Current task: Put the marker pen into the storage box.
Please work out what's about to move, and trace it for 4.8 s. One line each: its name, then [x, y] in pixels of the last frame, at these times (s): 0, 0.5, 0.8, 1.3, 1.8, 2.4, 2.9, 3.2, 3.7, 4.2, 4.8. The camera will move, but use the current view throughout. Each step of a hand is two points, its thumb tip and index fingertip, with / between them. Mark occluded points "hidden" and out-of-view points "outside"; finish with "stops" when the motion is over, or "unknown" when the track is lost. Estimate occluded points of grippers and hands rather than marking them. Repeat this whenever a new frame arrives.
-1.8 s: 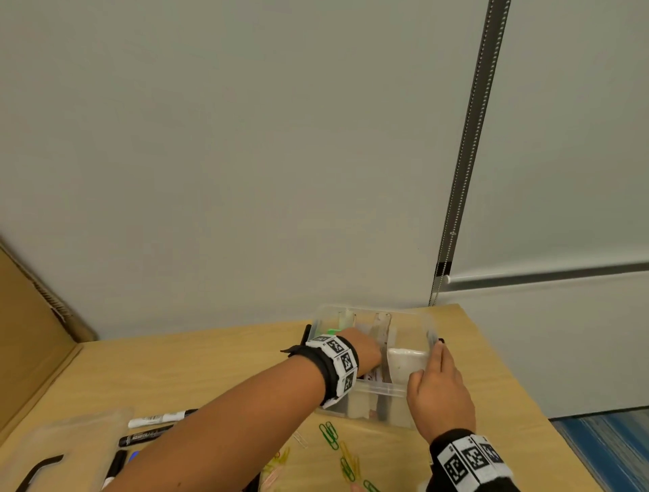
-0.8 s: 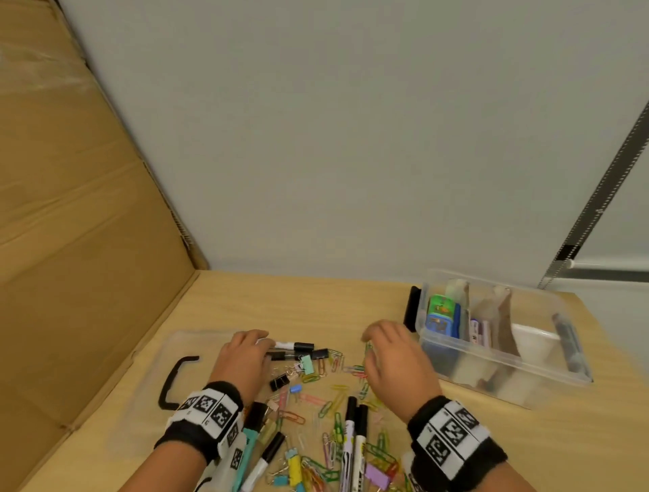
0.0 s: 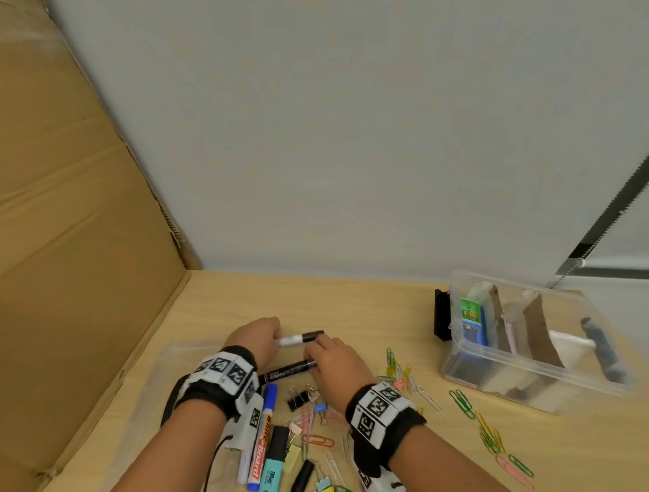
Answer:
white marker with black cap: [298, 339] [333, 340] [382, 351] [418, 362] [543, 334] hidden hidden hidden hidden hidden hidden
black marker: [289, 370] [548, 302] [563, 332] hidden hidden hidden hidden hidden hidden hidden hidden
printed white marker with black cap: [386, 459] [386, 459] [386, 459] [386, 459] [386, 459] [386, 459] [386, 459] [386, 459] [379, 471] [372, 421] [378, 373]
cream marker with black cap: [401, 467] [401, 467] [401, 467] [401, 467] [401, 467] [401, 467] [401, 467] [401, 467] [401, 486] [431, 426] [528, 317]
left hand: [278, 338]/[280, 337] [313, 354]/[322, 343] [355, 361]/[367, 355] [385, 369]/[403, 358] [514, 322]/[528, 315] [525, 316]/[508, 317] [409, 365]/[413, 359] [385, 426]/[374, 429] [389, 427]/[369, 425] [367, 377]/[365, 369] [366, 362]/[368, 355]
right hand: [317, 363]/[306, 354] [541, 329]/[539, 306] [552, 332]/[544, 333] [546, 316]/[528, 312] [598, 355]/[611, 322] [597, 358]/[612, 326] [593, 365]/[604, 329] [466, 410]/[467, 419] [390, 440]/[410, 453] [432, 392]/[436, 376] [546, 326]/[535, 316]

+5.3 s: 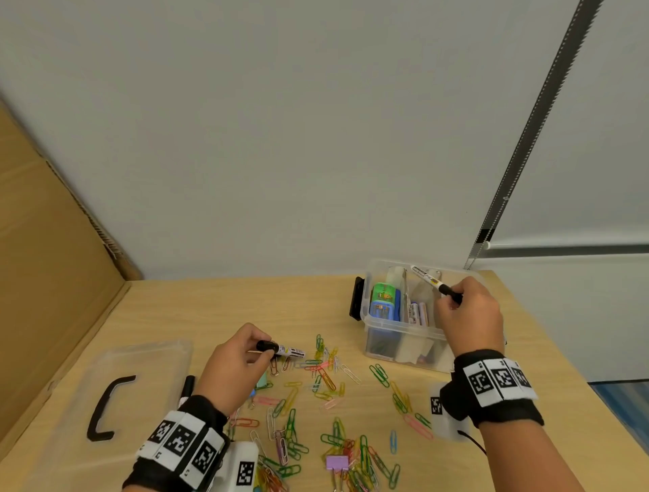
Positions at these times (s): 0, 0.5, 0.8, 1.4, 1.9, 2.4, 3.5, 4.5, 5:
printed white marker with black cap: [281, 350] [282, 348] [351, 316] hidden hidden hidden hidden hidden hidden
marker with blue cap: [203, 405] [203, 405] [203, 405] [203, 405] [203, 405] [203, 405] [207, 404] [247, 355] [315, 347]
pale lilac marker with black cap: [186, 408] [186, 408] [186, 408] [186, 408] [186, 408] hidden [200, 403] [235, 359] [305, 351]
teal highlighter: [200, 446] [200, 446] [200, 446] [200, 446] [200, 446] [200, 446] [186, 482] [300, 353] [444, 283]
slim white marker with black cap: hidden hidden hidden hidden [216, 471] [216, 471] [199, 464] [315, 367] [441, 273]
left hand: [272, 352]/[270, 346] [273, 354]/[271, 350] [342, 339]/[343, 331] [436, 311]/[421, 312] [395, 353]/[392, 330] [204, 394]/[204, 378] [208, 413]/[199, 420] [238, 378]/[238, 382] [309, 367]/[311, 367]
right hand: [450, 297]/[452, 296] [435, 296]/[437, 299] [473, 321]/[484, 294] [471, 321]/[490, 298] [476, 322]/[485, 304] [375, 358]/[370, 339] [234, 446]/[209, 430] [319, 373]/[320, 360] [441, 296]/[450, 296]

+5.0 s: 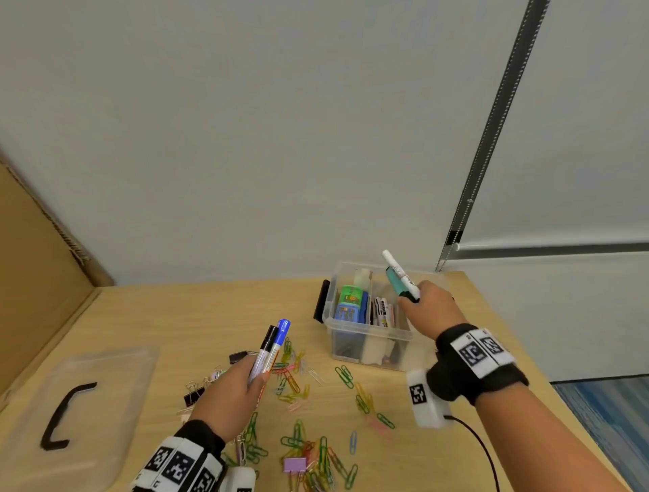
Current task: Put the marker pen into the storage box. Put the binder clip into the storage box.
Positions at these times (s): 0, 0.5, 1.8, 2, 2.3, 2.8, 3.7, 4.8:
marker with blue cap: [275, 349] [265, 351] [327, 362] [384, 289] [390, 295] [381, 311] stops
pale lilac marker with black cap: [263, 353] [252, 356] [315, 349] [284, 344] [285, 350] [326, 354] [384, 310] hidden
teal highlighter: [398, 283] [374, 306] [374, 306] [374, 306] [374, 306] [374, 306] hidden hidden
slim white marker with black cap: [401, 274] [385, 278] hidden hidden hidden hidden hidden hidden
left hand: [267, 370]/[270, 369] [256, 374]/[258, 369] [319, 368]/[330, 360] [288, 362]/[298, 346] [282, 373]/[292, 354] [321, 365]/[341, 355] [365, 293]/[401, 292] [196, 394]/[200, 374]
right hand: [400, 296]/[409, 297] [393, 291]/[393, 291] [336, 331]/[336, 327] [392, 284]/[392, 277] [385, 294]/[385, 286] [430, 320]/[445, 298] [430, 324]/[442, 305] [260, 358]/[251, 348]

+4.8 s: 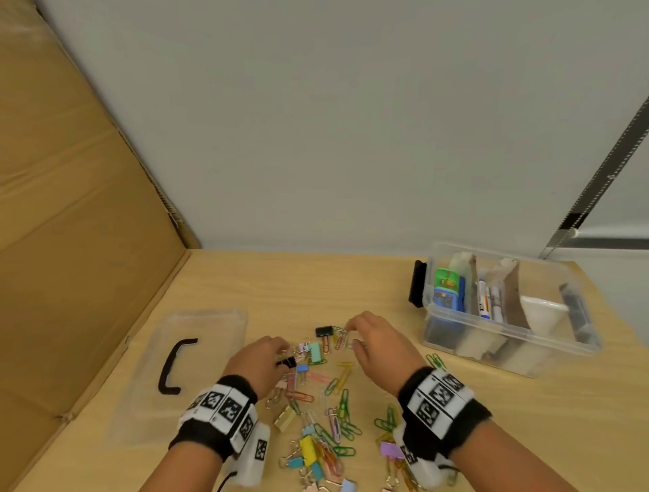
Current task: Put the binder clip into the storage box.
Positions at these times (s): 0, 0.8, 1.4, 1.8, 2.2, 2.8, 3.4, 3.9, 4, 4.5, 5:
black binder clip: [324, 332] [353, 334] [362, 356] [368, 373] [397, 379] [565, 294] hidden hidden hidden hidden hidden
black binder clip: [288, 362] [283, 365] [261, 341] [284, 339] [309, 337] [351, 334] [382, 357] hidden hidden hidden hidden
mint green binder clip: [315, 352] [315, 352] [317, 355] [349, 357] [389, 359] [551, 272] hidden hidden hidden hidden hidden
small pale blue binder clip: [303, 348] [303, 348] [303, 348] [308, 343] [307, 342] [362, 327] [389, 348] [565, 285] hidden hidden hidden
left hand: [289, 362]/[290, 344] [285, 364]/[287, 358] [268, 339]/[277, 346] [313, 347]/[311, 336] [309, 343]/[313, 336] [365, 331]/[374, 325] [395, 353]/[405, 349] [574, 287]/[573, 279] [573, 280]/[570, 272] [549, 312]/[538, 305] [367, 313]/[379, 297]
right hand: [356, 338]/[345, 326] [343, 336]/[339, 336] [307, 363]/[317, 349] [354, 351]/[354, 362] [394, 353]/[373, 348] [558, 267]/[541, 262] [572, 272]/[555, 265] [588, 329]/[583, 306] [587, 329]/[583, 306] [588, 329]/[582, 308] [584, 332]/[593, 307]

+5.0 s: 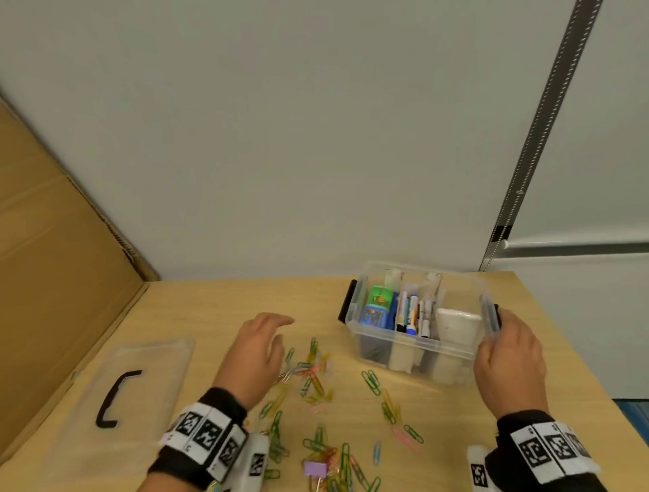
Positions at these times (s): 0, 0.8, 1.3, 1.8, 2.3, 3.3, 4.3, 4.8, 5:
small blue binder clip: [240, 394] [241, 395] [246, 403] [244, 408] [248, 411] hidden hidden hidden hidden
small pale pink binder clip: [217, 414] [217, 414] [217, 414] [213, 409] [206, 398] hidden hidden hidden hidden
left hand: [283, 335]/[297, 319] [228, 381]/[230, 377] [208, 393]/[206, 405] [224, 400]/[209, 410] [203, 399]/[209, 392] [188, 387]/[187, 398] [288, 367]/[295, 386] [365, 325]/[368, 342] [454, 279]/[451, 290]
right hand: [489, 339]/[499, 315] [247, 393]/[237, 385] [251, 394]/[246, 390] [245, 403]/[236, 391] [238, 411]/[235, 393] [234, 402]/[225, 424] [451, 291]/[474, 295] [479, 324]/[487, 298] [481, 328]/[490, 296]

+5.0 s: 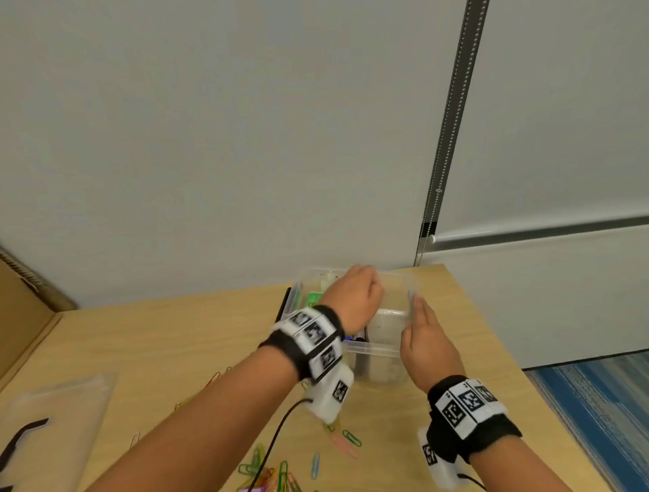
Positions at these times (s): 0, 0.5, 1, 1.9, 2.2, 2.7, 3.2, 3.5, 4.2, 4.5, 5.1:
purple binder clip: outside outside outside outside [205, 481] [122, 458] [132, 479] outside hidden hidden hidden
periwinkle blue binder clip: outside outside outside outside outside outside outside [237, 466] hidden hidden hidden
yellow binder clip: outside outside outside outside outside outside outside [161, 485] hidden hidden hidden
left hand: [376, 280]/[375, 291] [393, 279]/[390, 279] [265, 387]/[279, 374] outside outside/[223, 460] [132, 474]/[126, 463] outside outside/[154, 485] [184, 413]/[192, 424] [219, 393]/[223, 401] [399, 289]/[390, 277]
right hand: [408, 324]/[415, 292] [407, 326]/[417, 293] [407, 328]/[417, 294] outside outside outside outside [222, 475]/[229, 473] [385, 283]/[391, 279] [409, 307]/[404, 290] [413, 333]/[417, 298]

